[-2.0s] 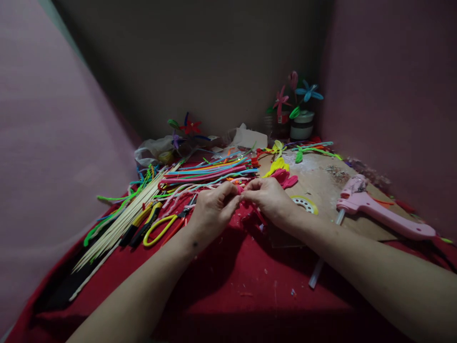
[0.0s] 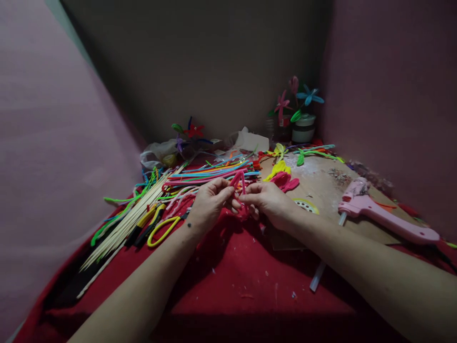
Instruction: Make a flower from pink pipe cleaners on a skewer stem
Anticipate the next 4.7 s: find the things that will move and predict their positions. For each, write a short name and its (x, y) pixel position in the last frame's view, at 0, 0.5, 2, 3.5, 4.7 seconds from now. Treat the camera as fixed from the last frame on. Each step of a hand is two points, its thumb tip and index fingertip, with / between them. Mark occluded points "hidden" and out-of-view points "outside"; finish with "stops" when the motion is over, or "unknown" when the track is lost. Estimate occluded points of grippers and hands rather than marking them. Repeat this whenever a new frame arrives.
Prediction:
pink pipe cleaner petal piece: (239, 187) (237, 185) (238, 186) (245, 196) (247, 188)
left hand: (239, 189)/(236, 192) (238, 191)/(237, 193) (238, 191)/(238, 186) (251, 199)/(246, 189) (244, 200)/(243, 204)
right hand: (237, 197)/(244, 201) (242, 182)/(247, 184) (238, 189)/(239, 199) (245, 182)/(245, 188) (241, 188)/(242, 196)

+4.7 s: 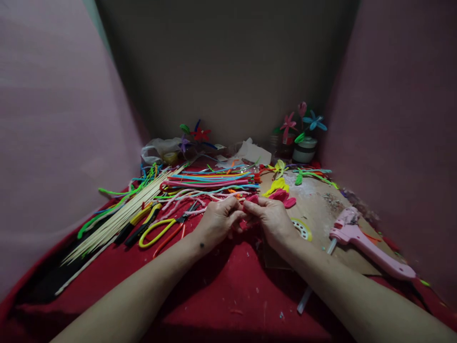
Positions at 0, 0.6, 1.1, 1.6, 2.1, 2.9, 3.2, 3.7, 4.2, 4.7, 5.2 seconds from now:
pink pipe cleaner petal piece: (248, 203) (239, 213) (240, 215) (245, 203) (248, 195) (249, 199) (248, 200) (249, 201) stops
right hand: (244, 202)/(243, 210) (234, 219)/(236, 225) (234, 219)/(238, 226) (241, 206)/(245, 211) (246, 199)/(245, 196) (245, 203)/(247, 204) (245, 204)/(247, 208) (245, 206)/(246, 212) (244, 205)/(250, 208) (247, 205)/(243, 209) (244, 208)/(244, 213)

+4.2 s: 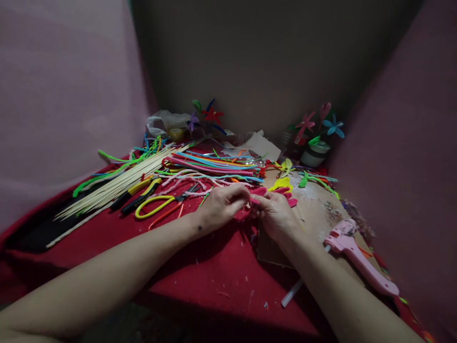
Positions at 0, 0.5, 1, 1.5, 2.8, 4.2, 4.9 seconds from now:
pink pipe cleaner petal piece: (256, 193) (254, 194) (253, 196) (254, 195) (260, 197) (279, 196) (280, 200)
left hand: (248, 200)/(250, 203) (247, 202)/(243, 205) (244, 205)/(242, 209) (248, 202)/(250, 198) (245, 201)/(234, 207) (277, 204)/(270, 205) (274, 185)/(271, 186)
right hand: (249, 196)/(253, 201) (251, 196)/(246, 200) (248, 199)/(246, 204) (250, 196)/(252, 202) (265, 185)/(256, 202) (225, 223)/(228, 230) (226, 222)/(231, 231)

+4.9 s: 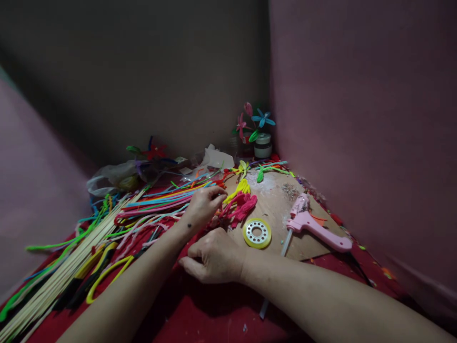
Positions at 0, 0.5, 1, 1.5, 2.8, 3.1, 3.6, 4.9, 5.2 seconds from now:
left hand: (227, 198)/(229, 198) (233, 200)/(232, 199) (234, 195)/(231, 194) (252, 194)/(243, 190) (202, 210)/(202, 215) (177, 205)/(175, 215) (187, 219)/(192, 217) (182, 242)/(180, 249) (184, 234)/(184, 239)
right hand: (182, 263)/(195, 268) (182, 262)/(197, 265) (181, 262)/(197, 265) (186, 259)/(198, 263) (185, 268)/(200, 272) (189, 272)/(205, 276) (189, 277)/(209, 280) stops

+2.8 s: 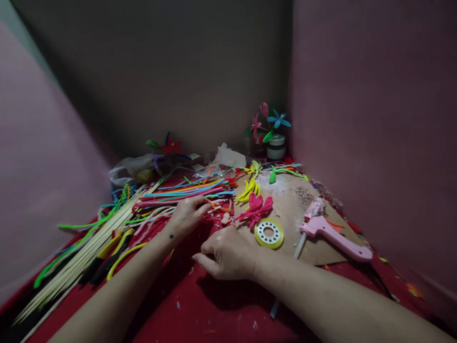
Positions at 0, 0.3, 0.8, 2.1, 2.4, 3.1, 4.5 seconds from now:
short green-wrapped skewer: hidden hidden hidden (190, 241) (190, 251) stops
left hand: (213, 205)/(212, 210) (190, 198)/(187, 208) (197, 213)/(202, 212) (193, 235)/(191, 241) (195, 226)/(194, 232) unknown
right hand: (196, 259)/(210, 264) (200, 263)/(214, 269) (199, 268)/(217, 274) stops

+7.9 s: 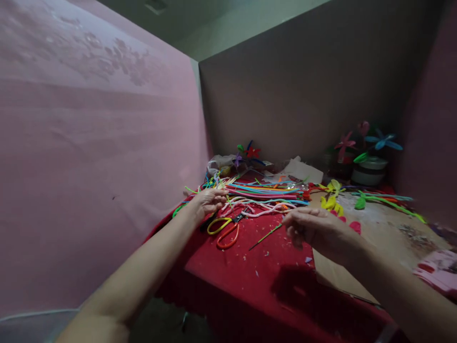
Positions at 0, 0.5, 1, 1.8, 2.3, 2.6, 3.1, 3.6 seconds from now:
long green-wrapped skewer: (220, 193) (233, 199) (227, 199) (259, 198) stops
left hand: (227, 196)/(224, 193) (238, 191)/(236, 192) unknown
right hand: (290, 217)/(284, 226) (232, 205)/(232, 209) (236, 219)/(234, 222) (272, 220)/(265, 222) (274, 220)/(275, 229) (275, 223)/(272, 229) (277, 222)/(270, 227) (275, 226)/(277, 236)

